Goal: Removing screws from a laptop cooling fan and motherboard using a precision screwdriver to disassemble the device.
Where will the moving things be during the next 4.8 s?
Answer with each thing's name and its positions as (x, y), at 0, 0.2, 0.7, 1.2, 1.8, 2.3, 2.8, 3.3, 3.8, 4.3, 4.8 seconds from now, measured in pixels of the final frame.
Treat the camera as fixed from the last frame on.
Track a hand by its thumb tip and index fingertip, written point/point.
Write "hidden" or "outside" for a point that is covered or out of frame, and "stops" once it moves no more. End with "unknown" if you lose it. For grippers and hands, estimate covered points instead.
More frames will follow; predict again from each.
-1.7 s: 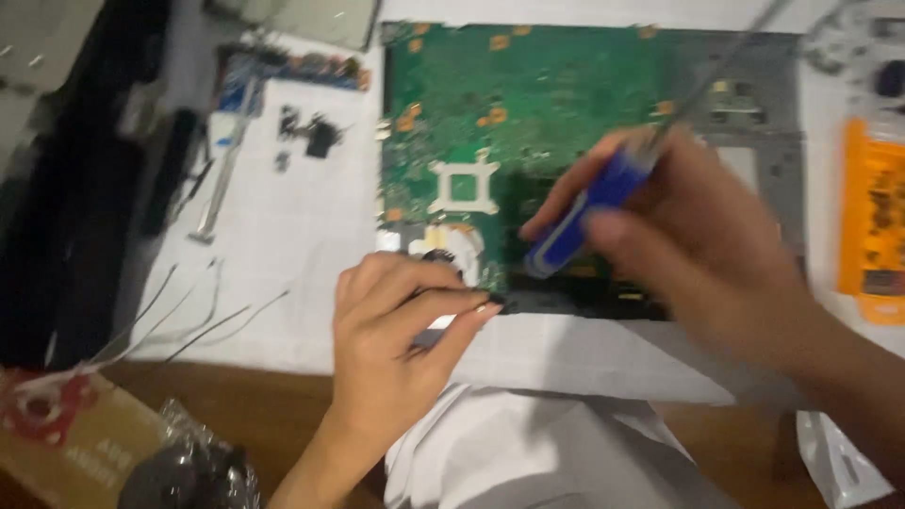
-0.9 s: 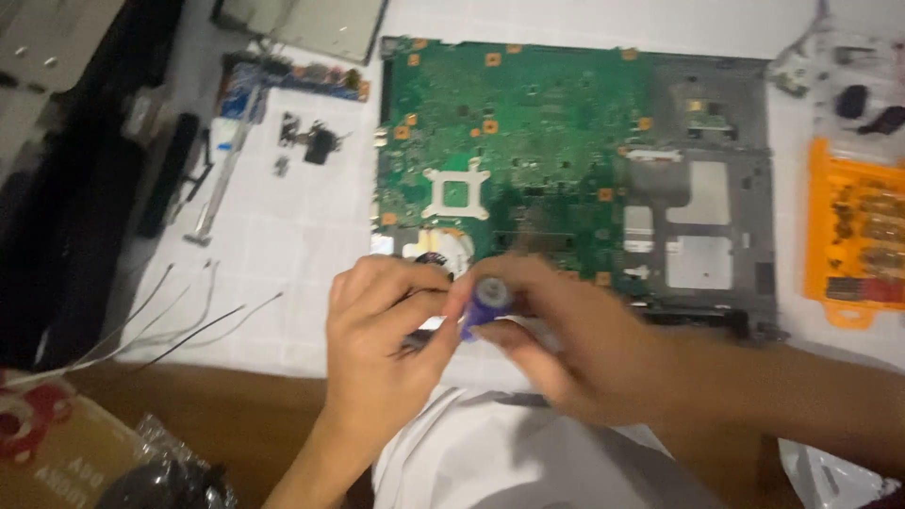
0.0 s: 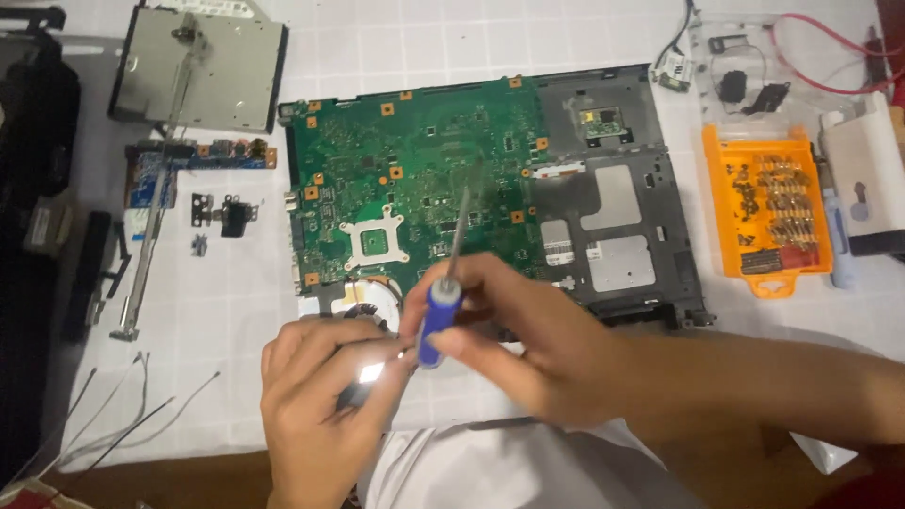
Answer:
blue-handled screwdriver: (445, 290) (536, 187) (583, 130) (598, 125) (593, 127) (589, 131) (583, 124) (585, 119) (585, 122) (546, 178) (491, 313)
left hand: (410, 352)/(403, 358) (419, 355)/(408, 345) (384, 368)/(389, 351) (319, 406)/(345, 352) (332, 399)/(356, 357) (298, 373)/(358, 367) (383, 361)/(385, 337) (389, 363)/(391, 358) (406, 358)/(380, 351) (346, 324)/(331, 305) (314, 363)/(336, 315)
right hand: (445, 335)/(419, 313) (531, 236)/(503, 211) (579, 162)/(558, 151) (599, 161)/(572, 148) (596, 160)/(569, 150) (591, 162)/(562, 147) (579, 159)/(555, 145) (576, 152)/(555, 138) (582, 149)/(558, 140) (555, 202)/(524, 185) (514, 336)/(485, 296)

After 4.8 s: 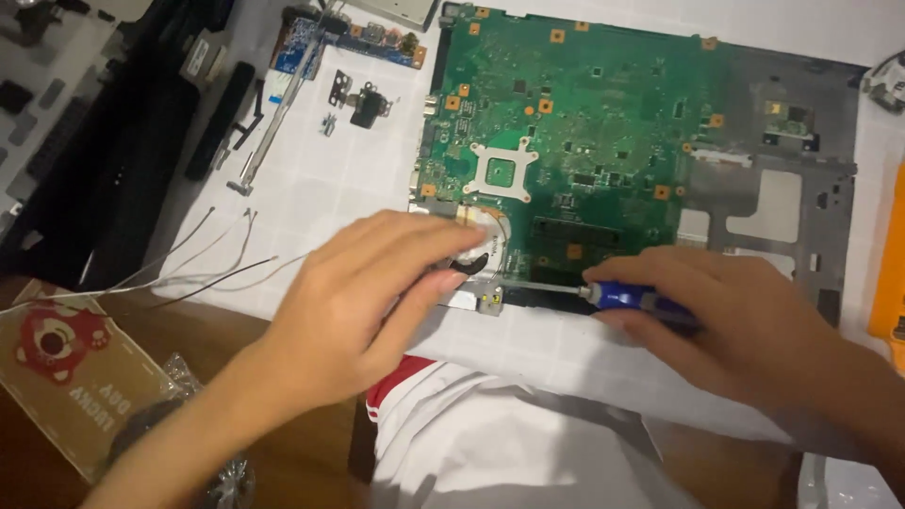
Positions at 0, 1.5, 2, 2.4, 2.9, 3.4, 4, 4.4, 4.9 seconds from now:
blue-handled screwdriver: (600, 294) (603, 286) (653, 219) (600, 204) (638, 130) (653, 123) (650, 128) (594, 161) (573, 223)
left hand: (451, 277)/(479, 237) (494, 303)/(475, 298) (487, 274)/(468, 293) (490, 283)/(479, 286) (519, 254)/(517, 271) (474, 277)/(487, 267) (495, 286)/(507, 271) (503, 288)/(498, 280) (486, 284)/(488, 295)
right hand: (618, 326)/(597, 275) (622, 300)/(586, 270) (669, 229)/(627, 217) (598, 232)/(576, 225) (639, 130)/(609, 147) (662, 119)/(626, 140) (629, 149)/(614, 138) (579, 174)/(569, 200) (485, 200)/(556, 276)

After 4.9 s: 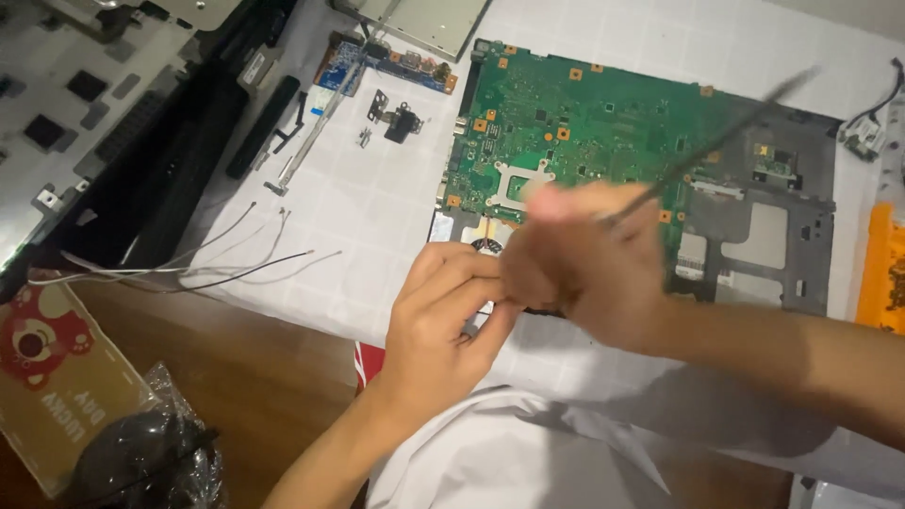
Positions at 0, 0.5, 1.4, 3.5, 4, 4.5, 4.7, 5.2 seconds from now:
blue-handled screwdriver: (611, 222) (624, 192) (603, 223) (697, 150) (687, 143) (731, 125) (769, 131) (685, 147)
right hand: (538, 197)/(590, 271) (554, 218)/(603, 242) (530, 198)/(578, 282) (663, 146)/(660, 204) (652, 142)/(648, 195) (673, 127)/(719, 194) (693, 122)/(744, 212) (586, 131)/(631, 240)

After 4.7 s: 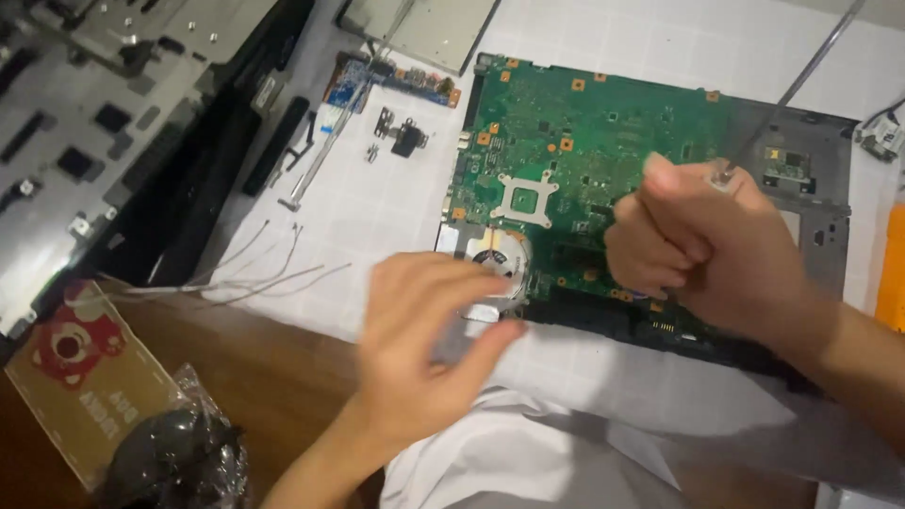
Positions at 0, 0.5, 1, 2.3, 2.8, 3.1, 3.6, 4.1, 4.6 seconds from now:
blue-handled screwdriver: (721, 178) (631, 201) (597, 240) (593, 249) (650, 226) (584, 246) (581, 236) (622, 239) (592, 255)
left hand: (514, 319)/(496, 288) (525, 297)/(516, 308) (515, 295)/(493, 317) (515, 295)/(499, 314) (516, 296)/(500, 310) (511, 299)/(500, 313) (514, 298)/(497, 316) (515, 297)/(503, 317) (514, 299)/(491, 326)
right hand: (649, 168)/(702, 252) (537, 187)/(590, 282) (504, 236)/(547, 301) (513, 229)/(563, 305) (602, 249)/(585, 271) (578, 252)/(572, 268) (515, 213)/(569, 287) (539, 260)/(546, 295) (495, 241)/(538, 315)

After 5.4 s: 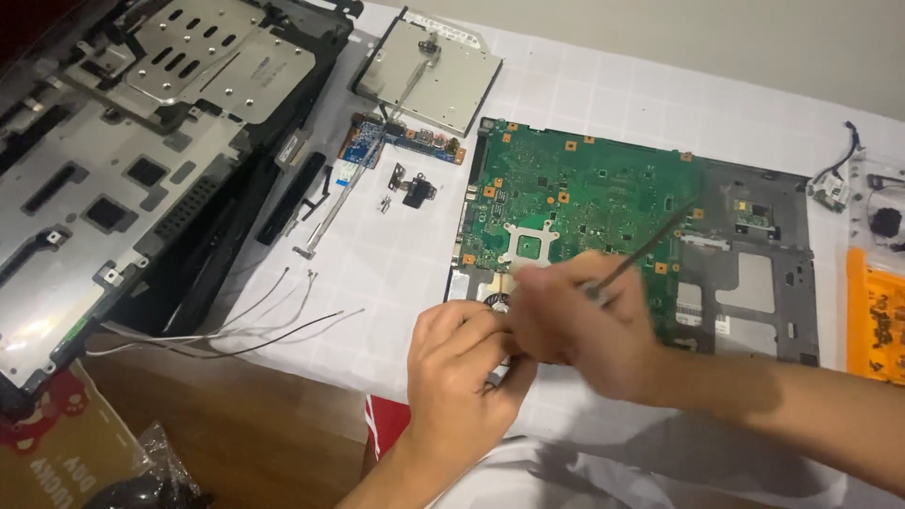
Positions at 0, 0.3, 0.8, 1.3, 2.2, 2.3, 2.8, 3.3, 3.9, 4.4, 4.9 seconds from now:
blue-handled screwdriver: (593, 291) (607, 301) (607, 290) (583, 289) (605, 295) (585, 297) (586, 290) (605, 274) (717, 204) (711, 200) (717, 213)
left hand: (529, 338)/(516, 362) (523, 342)/(513, 362) (534, 340)/(529, 354) (528, 337)/(515, 361) (533, 337)/(514, 361) (538, 337)/(527, 352) (538, 334)/(513, 360) (544, 340)/(531, 353) (532, 356)/(536, 330) (524, 343)/(542, 339) (550, 337)/(523, 351)
right hand: (546, 289)/(574, 330) (539, 284)/(580, 348) (541, 268)/(577, 344) (518, 274)/(563, 341) (534, 283)/(575, 327) (557, 284)/(580, 304) (545, 278)/(580, 319) (532, 261)/(564, 331) (659, 188)/(703, 264) (656, 188)/(704, 262) (661, 197)/(709, 262)

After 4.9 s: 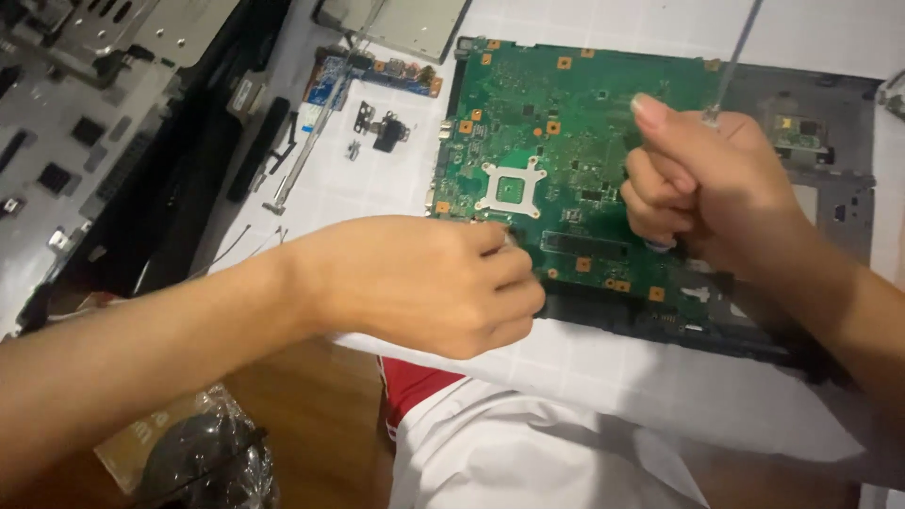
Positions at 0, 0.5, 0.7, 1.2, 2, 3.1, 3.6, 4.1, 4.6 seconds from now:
blue-handled screwdriver: (711, 122) (715, 119) (732, 105) (722, 115) (376, 209) (341, 232) (338, 236) (336, 232) (309, 284)
left hand: (506, 284)/(477, 299) (507, 293)/(492, 295) (512, 289)/(490, 295) (543, 275)/(529, 221) (259, 220)/(290, 193) (227, 216)/(256, 216) (228, 219)/(261, 218) (221, 221)/(254, 221) (178, 243)/(211, 243)
right hand: (640, 106)/(698, 187) (645, 102)/(705, 187) (676, 74)/(704, 178) (798, 37)/(606, 132) (587, 212)/(563, 205) (494, 300)/(493, 294) (496, 292)/(487, 290) (486, 324)/(497, 273) (529, 313)/(515, 266)

